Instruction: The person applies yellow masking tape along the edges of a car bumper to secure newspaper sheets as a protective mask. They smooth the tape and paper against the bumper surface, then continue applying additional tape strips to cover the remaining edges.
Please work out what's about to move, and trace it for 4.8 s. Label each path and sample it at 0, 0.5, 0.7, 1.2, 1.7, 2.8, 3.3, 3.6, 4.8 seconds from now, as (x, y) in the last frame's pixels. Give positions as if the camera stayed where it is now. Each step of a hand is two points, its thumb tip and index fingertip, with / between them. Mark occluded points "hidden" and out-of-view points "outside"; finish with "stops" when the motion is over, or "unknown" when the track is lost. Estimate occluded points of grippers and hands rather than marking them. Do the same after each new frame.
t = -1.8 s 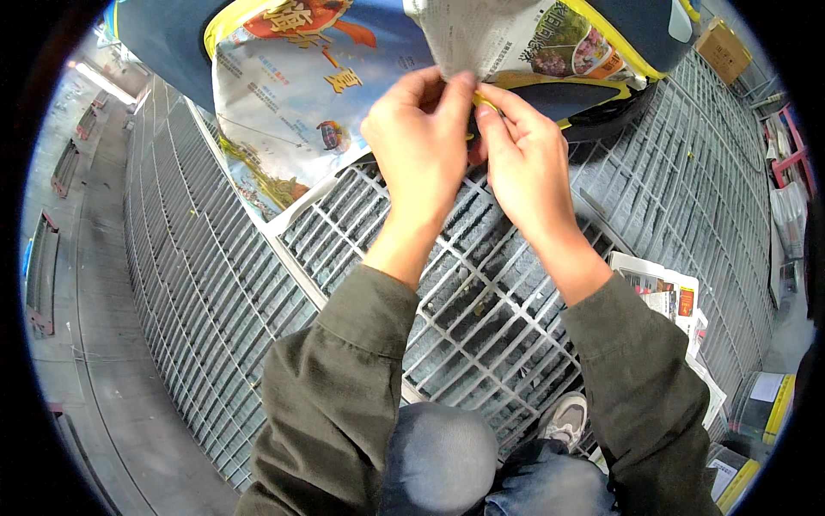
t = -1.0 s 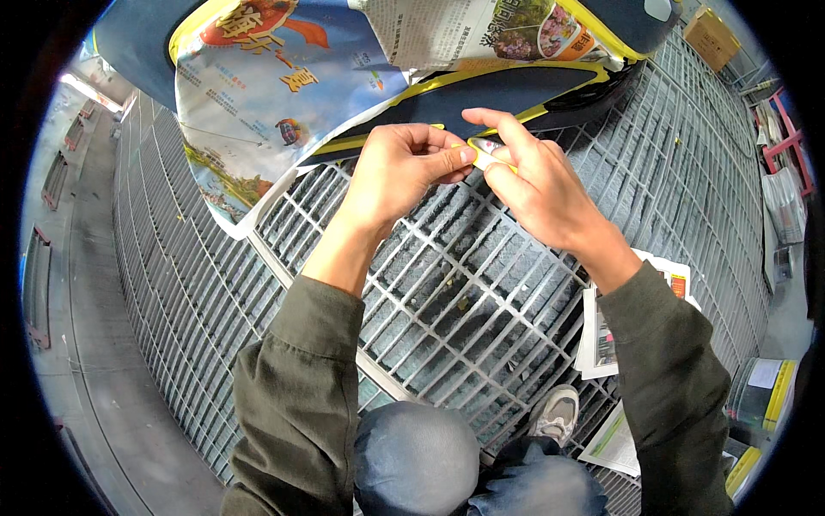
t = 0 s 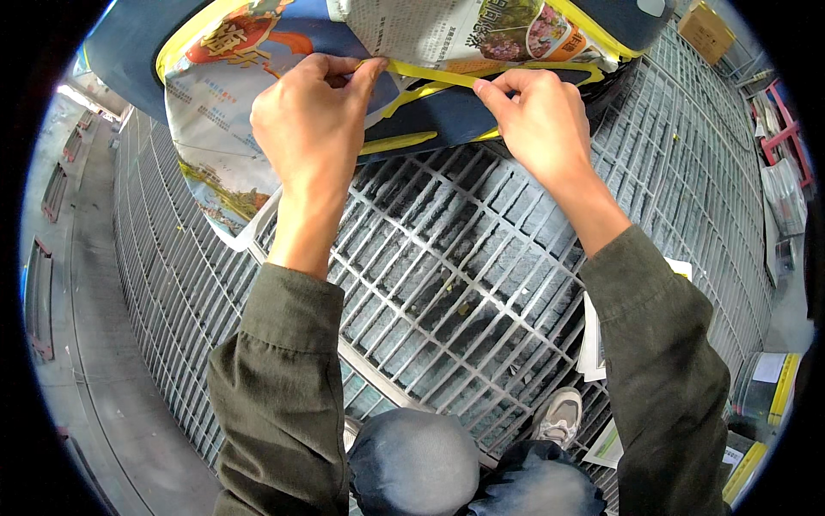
yellow masking tape roll: (509, 98) (509, 97) (508, 96) (484, 136) (538, 242) (504, 197) (489, 211) (499, 206) (547, 85)
newspaper sheet with blue and orange advert: (239, 110) (239, 110) (239, 110) (239, 110) (239, 110) (239, 110) (261, 109) stops
left hand: (379, 60)/(344, 71) (450, 73)/(415, 73) (454, 73)/(421, 73) (454, 72)/(424, 73) (461, 76)/(433, 85) (397, 116)/(392, 129) (401, 99)/(397, 116) (387, 110)/(390, 124) (409, 95)/(399, 110)
right hand: (484, 88)/(493, 97) (483, 82)/(493, 89) (483, 84)/(491, 89) (497, 88)/(488, 95) (554, 203)/(540, 208) (510, 199)/(496, 171) (489, 211)/(483, 173) (505, 208)/(498, 171) (522, 73)/(544, 78)

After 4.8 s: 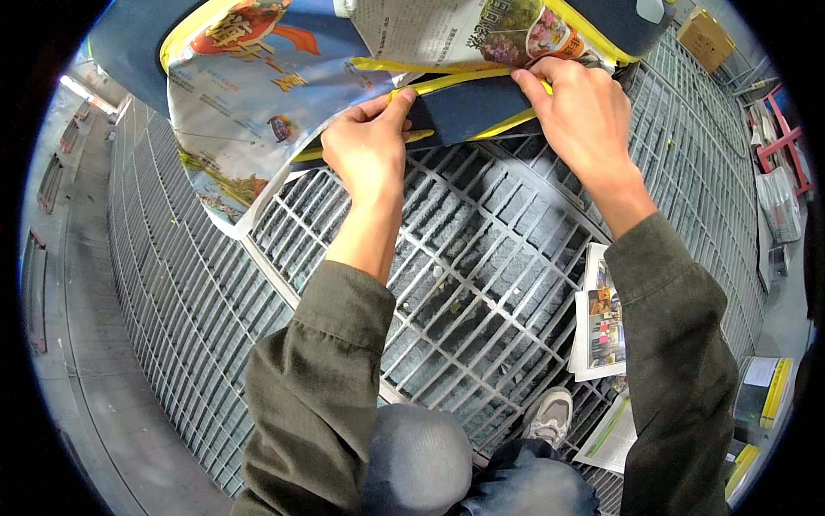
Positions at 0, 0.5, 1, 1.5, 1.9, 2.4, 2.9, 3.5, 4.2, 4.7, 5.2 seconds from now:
yellow masking tape roll: (544, 86) (536, 80) (540, 88) (568, 211) (553, 220) (504, 180) hidden hidden (519, 200) (505, 198) (449, 152)
left hand: (406, 93)/(395, 108) (469, 76)/(454, 102) (488, 72)/(482, 98) (521, 68)/(513, 85) (430, 74)/(417, 95) (483, 171)/(478, 171) (398, 98)/(394, 101) (421, 78)/(425, 108) (453, 81)/(439, 108) (407, 86)/(400, 110) (420, 129)/(420, 135)
right hand: (520, 75)/(541, 80) (522, 70)/(541, 78) (531, 76)/(538, 86) (583, 176)/(567, 173) (565, 188)/(547, 183) (503, 180)/(498, 134) (479, 96)/(498, 102) (470, 82)/(488, 95) (535, 159)/(517, 160) (517, 175)/(502, 168) (454, 153)/(446, 118)

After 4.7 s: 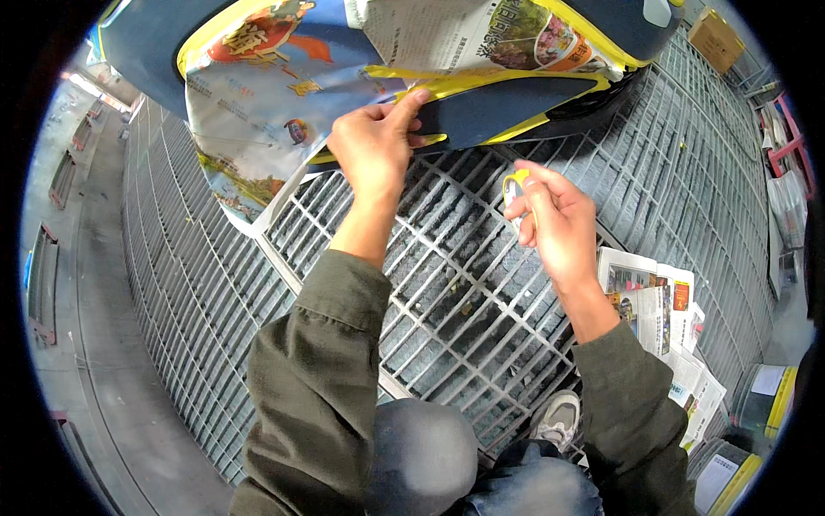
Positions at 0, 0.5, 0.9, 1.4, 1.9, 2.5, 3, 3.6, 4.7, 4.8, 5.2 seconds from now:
yellow masking tape roll: (517, 201) (462, 157) (495, 92) (489, 92) (519, 186) (477, 145) (481, 111) hidden (495, 279) (490, 277) (442, 213)
newspaper sheet with blue and orange advert: (276, 106) (276, 106) (276, 106) (276, 106) (276, 106) (276, 106) (276, 106) (276, 106) (276, 106) (276, 106) (300, 97)
left hand: (421, 91)/(414, 115) (434, 134)/(434, 139) (420, 93)/(411, 98) (434, 84)/(414, 115) (456, 88)/(437, 111) (406, 90)/(404, 114) (414, 101)/(407, 102) (414, 83)/(402, 109) (361, 95)/(371, 130) (355, 102)/(365, 140) (289, 191)/(293, 182)
right hand: (528, 179)/(513, 172) (467, 158)/(459, 123) (481, 86)/(497, 89) (476, 83)/(492, 94) (536, 141)/(523, 145) (484, 138)/(484, 107) (459, 109)/(466, 108) (451, 87)/(460, 97) (501, 250)/(490, 254) (498, 252)/(487, 255) (437, 192)/(434, 165)

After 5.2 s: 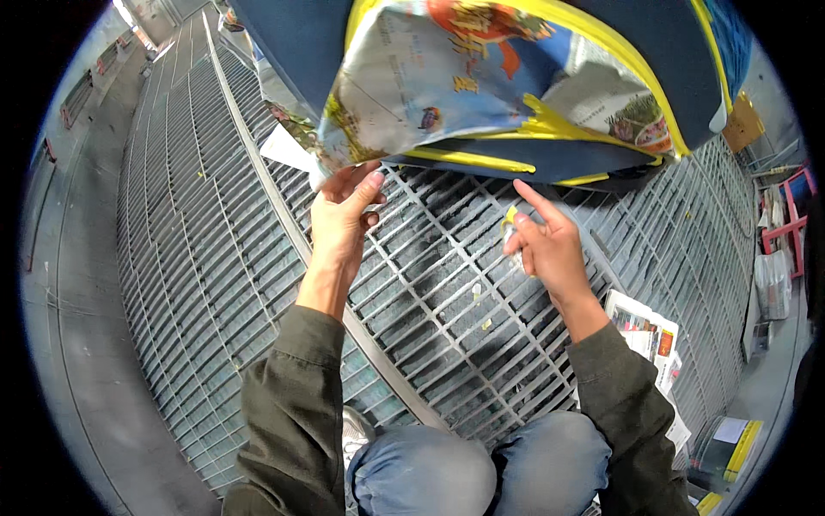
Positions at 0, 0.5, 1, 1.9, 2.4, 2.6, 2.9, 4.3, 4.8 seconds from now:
yellow masking tape roll: (514, 235) (550, 180) (545, 196) (574, 196) (411, 33) (380, 37) (374, 26) (530, 143) (514, 160)
newspaper sheet with blue and orange advert: (432, 88) (437, 85) (401, 59) (445, 84) (349, 141) (359, 143) (368, 130) (455, 84) (449, 85)
left hand: (376, 174)/(371, 165) (416, 203)/(420, 203) (425, 134)/(383, 73) (342, 129)/(337, 114) (372, 174)/(378, 166) (376, 171)/(378, 158) (365, 134)/(351, 119) (409, 125)/(376, 128) (419, 118)/(394, 124)
right hand: (519, 215)/(513, 190) (528, 202)/(523, 192) (511, 213)/(508, 202) (508, 199)/(504, 190) (391, 121)/(363, 109) (386, 105)/(371, 93) (386, 93)/(379, 81) (461, 159)/(465, 131) (457, 187)/(460, 164)

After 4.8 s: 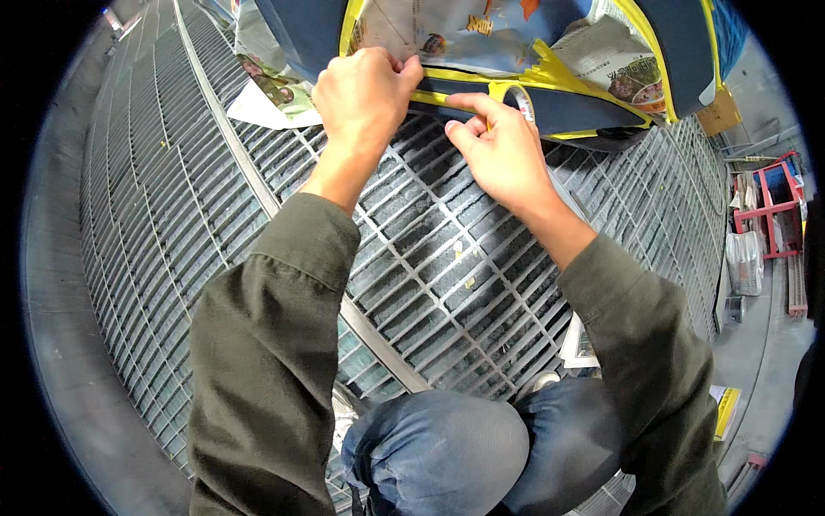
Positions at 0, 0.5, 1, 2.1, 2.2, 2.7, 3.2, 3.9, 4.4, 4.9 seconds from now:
yellow masking tape roll: (512, 106) (465, 118) (471, 106) (448, 111) (444, 121) (445, 133) (448, 117) (446, 119) (470, 119) (495, 119)
left hand: (415, 61)/(386, 67) (405, 69)/(391, 79) (359, 72)/(343, 69) (403, 71)/(396, 68) (396, 73)/(390, 68) (405, 73)/(388, 74) (402, 74)/(392, 80) (408, 92)/(400, 88) (410, 74)/(391, 79) (405, 77)/(383, 94)
right hand: (454, 130)/(454, 109) (466, 113)/(463, 85) (464, 110)/(447, 87) (451, 108)/(442, 81) (443, 116)/(443, 96) (449, 134)/(445, 112) (450, 118)/(451, 99) (450, 120)/(446, 102) (493, 87)/(510, 96) (490, 81)/(508, 87)

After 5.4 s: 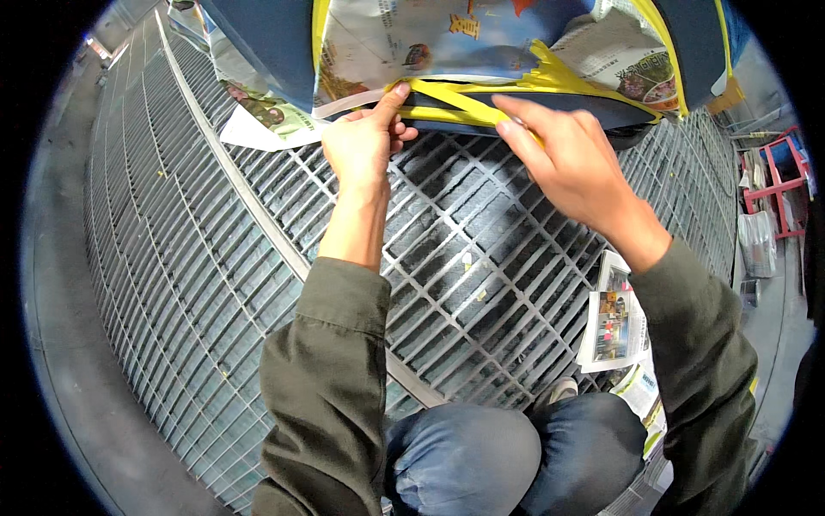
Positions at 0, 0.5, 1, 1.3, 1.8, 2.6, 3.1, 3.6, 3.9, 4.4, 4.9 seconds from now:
yellow masking tape roll: (526, 133) hidden hidden hidden hidden hidden (566, 234) (525, 203) (492, 167) (583, 120) (574, 105)
left hand: (407, 87)/(394, 115) (409, 85)/(407, 117) (459, 83)/(458, 113) (471, 82)/(470, 115) (487, 85)/(490, 116) (523, 85)/(521, 110) (541, 88)/(534, 112) (421, 109)/(419, 136) (469, 165)/(471, 161) (404, 92)/(396, 93) (398, 82)/(388, 97)
right hand: (509, 129)/(507, 110) (549, 92)/(565, 96) (548, 91)/(566, 95) (549, 88)/(566, 94) (549, 85)/(569, 94) (549, 85)/(560, 101) (577, 196)/(564, 200) (532, 192)/(515, 176) (497, 168)/(483, 122) (565, 113)/(571, 113) (555, 98)/(567, 99)

